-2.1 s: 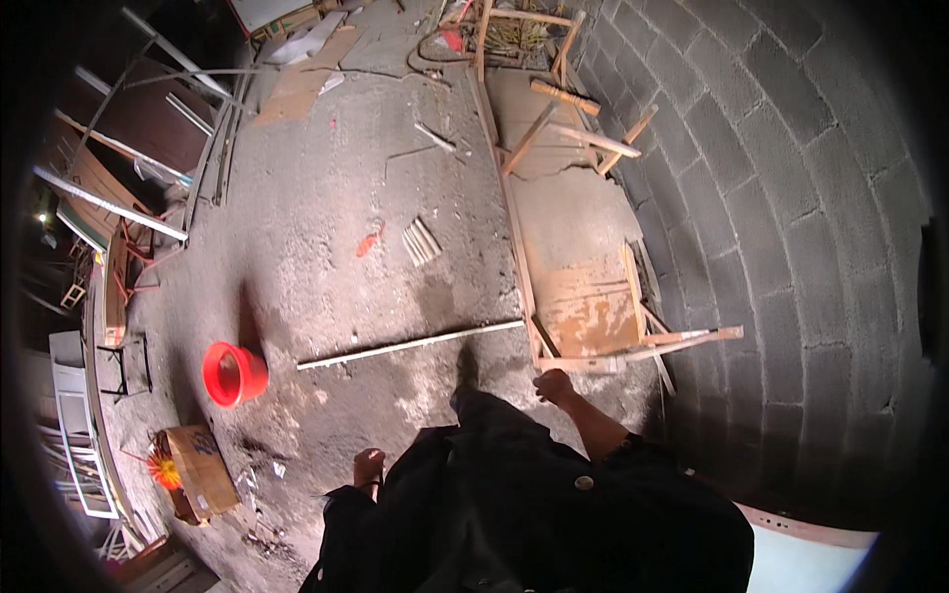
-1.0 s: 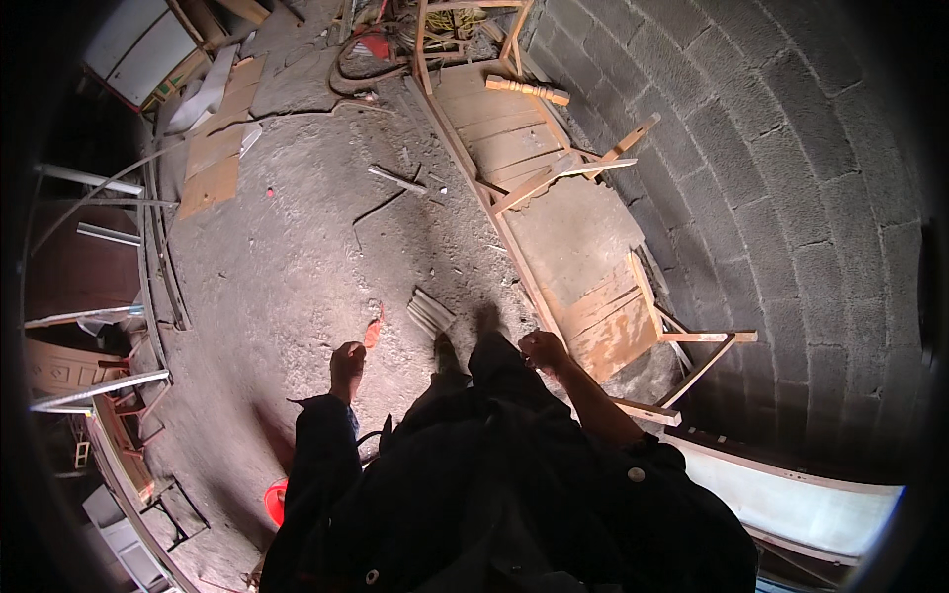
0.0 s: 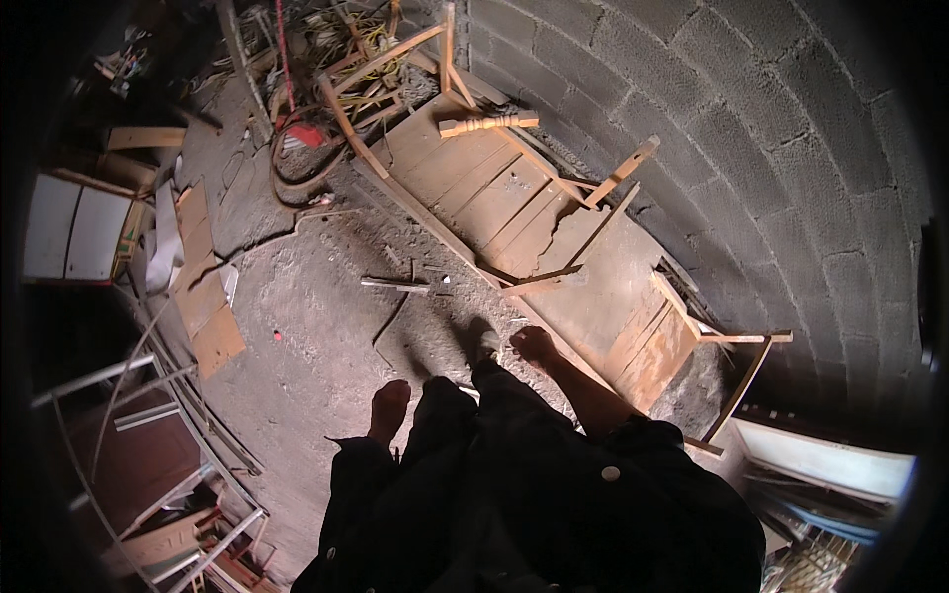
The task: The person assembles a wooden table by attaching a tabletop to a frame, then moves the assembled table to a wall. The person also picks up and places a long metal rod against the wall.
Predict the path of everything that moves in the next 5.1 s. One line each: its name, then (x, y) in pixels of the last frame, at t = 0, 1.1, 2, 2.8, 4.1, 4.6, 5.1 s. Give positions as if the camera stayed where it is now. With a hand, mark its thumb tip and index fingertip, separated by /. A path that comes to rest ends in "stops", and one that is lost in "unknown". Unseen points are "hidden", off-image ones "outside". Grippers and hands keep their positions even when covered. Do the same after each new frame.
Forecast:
long brown wooden table: (537, 237) (537, 237) (510, 263) (505, 240) (498, 280) (480, 277) (476, 278)
left hand: (406, 392)/(405, 392) (403, 303)/(403, 299) (461, 267)/(468, 257) (453, 260)/(458, 255) (416, 268)/(422, 252) (426, 283)/(433, 270) (404, 269)/(406, 248)
right hand: (511, 341)/(511, 347) (503, 360)/(499, 366) (530, 327)/(535, 320) (525, 326)/(528, 323) (497, 362)/(501, 357) (493, 371)/(508, 369) (484, 382)/(497, 373)

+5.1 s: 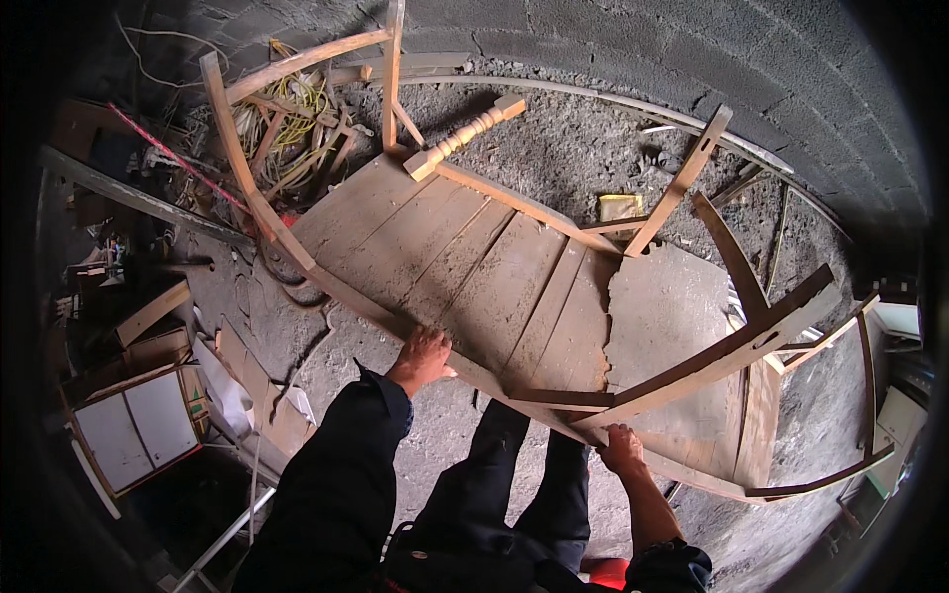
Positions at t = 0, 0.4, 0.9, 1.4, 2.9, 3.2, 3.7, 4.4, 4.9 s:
long brown wooden table: (541, 311) (554, 346) (537, 426) (516, 420) (638, 452) (636, 504) outside outside (612, 579)
left hand: (451, 371)/(441, 342) (455, 399)/(441, 365) (466, 445)/(443, 419) (470, 447)/(449, 422) (490, 450)/(482, 425) (465, 460)/(460, 420) (457, 547)/(459, 507) (471, 571)/(478, 542) (463, 574)/(472, 545)
right hand: (594, 448)/(606, 430) (609, 460)/(621, 446) (651, 472)/(658, 449) (649, 478)/(661, 449) (646, 456)/(657, 449) (653, 490)/(665, 487) (639, 572)/(643, 581) (623, 584)/(620, 592) (616, 584)/(609, 590)

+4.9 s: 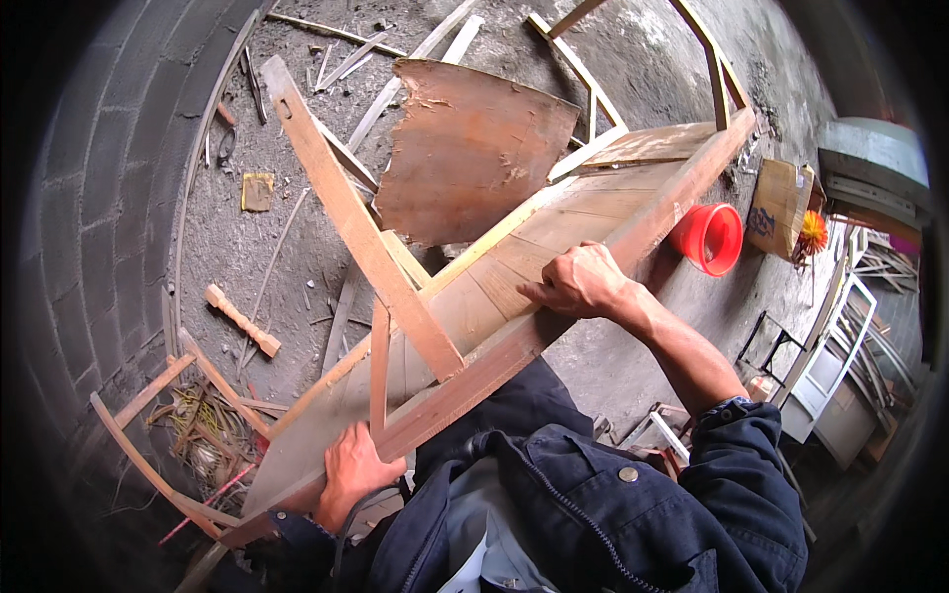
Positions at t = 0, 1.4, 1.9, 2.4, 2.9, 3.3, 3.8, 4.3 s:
long brown wooden table: (482, 304) (472, 251) (413, 152) (372, 97) (335, 116) (324, 114) (316, 103) (312, 78)
left hand: (398, 457)/(366, 434) (344, 519)/(304, 483) (166, 441)/(141, 384) (98, 237)/(121, 242) (138, 219)/(147, 237) (143, 198)/(151, 219) (178, 232)/(160, 232) (297, 297)/(273, 270)
right hand: (526, 288)/(564, 290) (413, 282)/(393, 270) (446, 303)/(423, 293) (460, 289)/(426, 278) (412, 277)/(391, 275) (350, 264)/(367, 258) (342, 263)/(370, 261) (410, 289)/(409, 293)

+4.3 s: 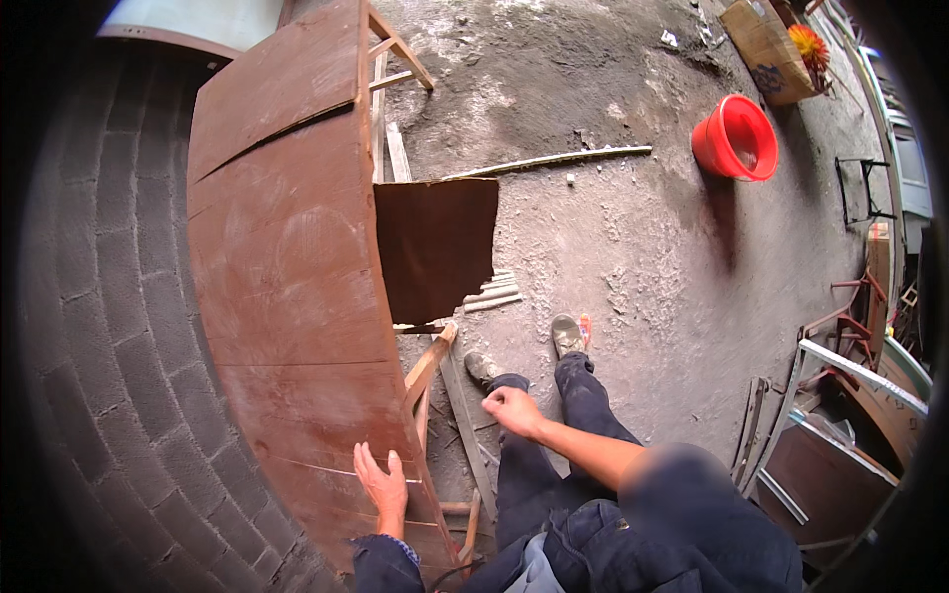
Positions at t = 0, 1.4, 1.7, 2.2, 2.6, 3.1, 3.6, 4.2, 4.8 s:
long brown wooden table: (297, 289) (303, 317) stops
broken plywood sheet: (433, 249) (433, 249) (433, 249) (427, 225) (434, 207) (437, 242) (455, 243) (455, 207) (457, 198)
left hand: (392, 454)/(363, 442) (434, 446)/(429, 441) (449, 455)/(446, 452) (516, 444)/(511, 441) (523, 440)/(518, 439) (531, 441)/(522, 438) (519, 414)/(508, 408) (524, 389)/(517, 387) (530, 373)/(521, 373)
right hand: (482, 403)/(487, 403) (533, 319)/(539, 321) (520, 279)/(532, 275) (484, 221)/(491, 215) (498, 187)/(499, 185) (459, 174)/(479, 180) (472, 199)/(473, 201) (512, 215)/(507, 216) (517, 210)/(512, 203)

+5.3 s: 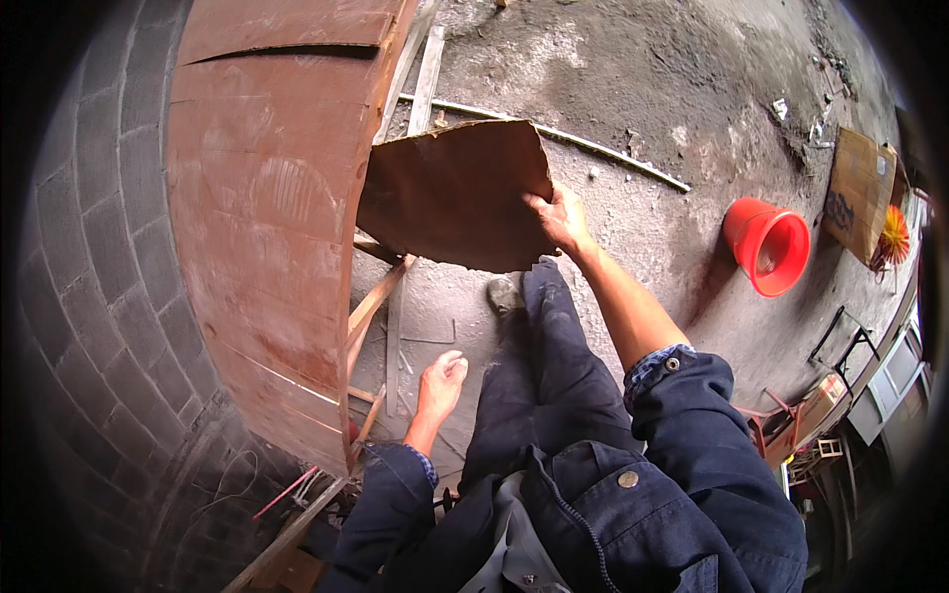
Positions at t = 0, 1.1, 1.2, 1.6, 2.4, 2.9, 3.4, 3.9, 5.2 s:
broken plywood sheet: (454, 197) (407, 246) (406, 249) (410, 248) (454, 222) (522, 201) (546, 218) (560, 251) (669, 368)
left hand: (464, 362)/(458, 353) (424, 356)/(413, 344) (424, 359)/(416, 348) (433, 352)/(426, 354) (522, 325)/(514, 326) (579, 259)/(575, 271) (550, 302)/(555, 305) (523, 346)/(544, 343) (416, 347)/(422, 353)
right hand: (522, 198)/(524, 183) (408, 316)/(410, 305) (411, 314)/(415, 307) (415, 317)/(424, 303) (512, 308)/(518, 296) (645, 245)/(630, 235) (672, 276)/(670, 277) (663, 275)/(648, 270) (695, 408)/(703, 407)

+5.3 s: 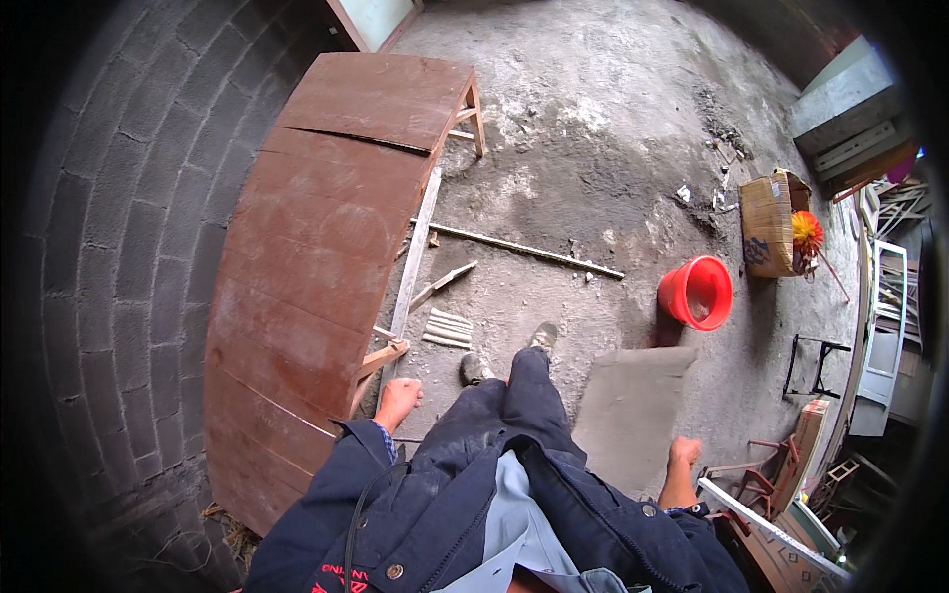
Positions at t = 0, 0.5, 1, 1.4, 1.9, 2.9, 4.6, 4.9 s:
long brown wooden table: (314, 259) (314, 259) (314, 259) (322, 219) (315, 222) (313, 213) (312, 266) (311, 266)
left hand: (418, 381)/(421, 392) (427, 371)/(430, 378) (376, 303)/(349, 284) (371, 289)/(347, 277) (360, 295)/(346, 271) (360, 294)/(344, 272) (363, 284)/(347, 265) (365, 283)/(348, 264)
right hand: (679, 440)/(685, 441) (574, 322)/(575, 321) (448, 210)/(438, 220) (419, 176)/(388, 184) (414, 173)/(379, 179) (400, 180)/(386, 195) (396, 173)/(387, 181) (400, 173)/(389, 180)

